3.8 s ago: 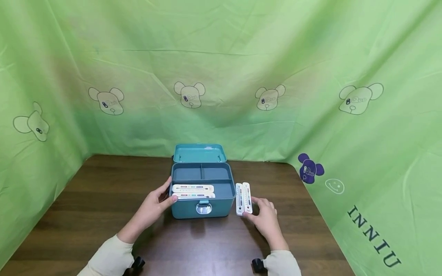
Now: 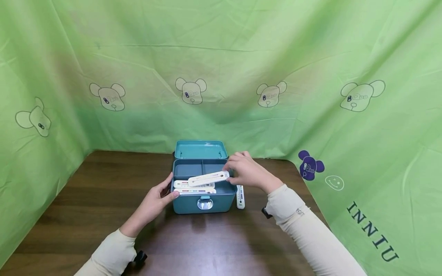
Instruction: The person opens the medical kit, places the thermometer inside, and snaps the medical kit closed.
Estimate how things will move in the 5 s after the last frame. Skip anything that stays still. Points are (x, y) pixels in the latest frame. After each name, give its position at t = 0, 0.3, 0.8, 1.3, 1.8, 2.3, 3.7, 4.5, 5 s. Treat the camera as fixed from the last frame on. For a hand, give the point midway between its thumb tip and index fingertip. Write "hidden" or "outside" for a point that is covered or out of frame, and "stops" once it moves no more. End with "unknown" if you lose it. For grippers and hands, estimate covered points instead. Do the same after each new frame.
white thermometer in case: (209, 179) (203, 180) (195, 182) stops
right hand: (237, 176) (233, 179) (224, 182) (223, 183) (223, 183) (225, 182) (255, 192) (252, 202) (254, 205)

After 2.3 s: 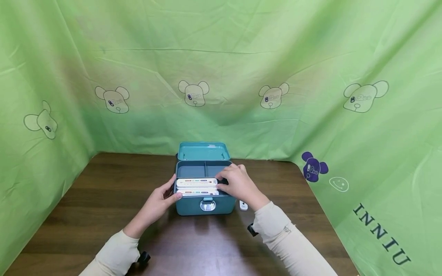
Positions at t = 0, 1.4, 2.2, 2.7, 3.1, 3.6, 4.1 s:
white thermometer in case: (243, 205) (243, 205) (246, 196) (247, 195) (250, 194) (252, 192) (259, 183)
right hand: (227, 183) (258, 194) (255, 203) (257, 206) (262, 206) (268, 204) (280, 192)

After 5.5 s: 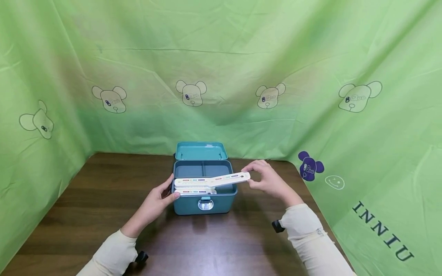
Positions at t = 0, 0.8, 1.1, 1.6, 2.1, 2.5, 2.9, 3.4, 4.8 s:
white thermometer in case: (229, 179) (216, 186) (209, 188) (202, 190) (195, 191) stops
right hand: (257, 177) (243, 183) (238, 187) (231, 189) (226, 190) (225, 190) (232, 178) (241, 160) (240, 157)

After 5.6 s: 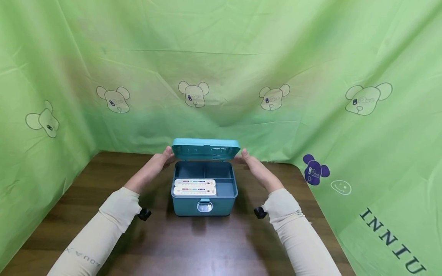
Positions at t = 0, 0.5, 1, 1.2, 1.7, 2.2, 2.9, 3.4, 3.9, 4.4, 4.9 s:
teal plastic medical kit: (204, 186) (204, 186) (204, 187) (204, 186) (204, 184) (206, 177) stops
left hand: (187, 150) (189, 153) (187, 159) (188, 163) (187, 169) (190, 171) (191, 173) (192, 174) stops
right hand: (248, 153) (249, 157) (248, 163) (248, 167) (246, 175) (246, 176) (245, 176) (246, 182) (228, 193) (218, 193) (217, 192)

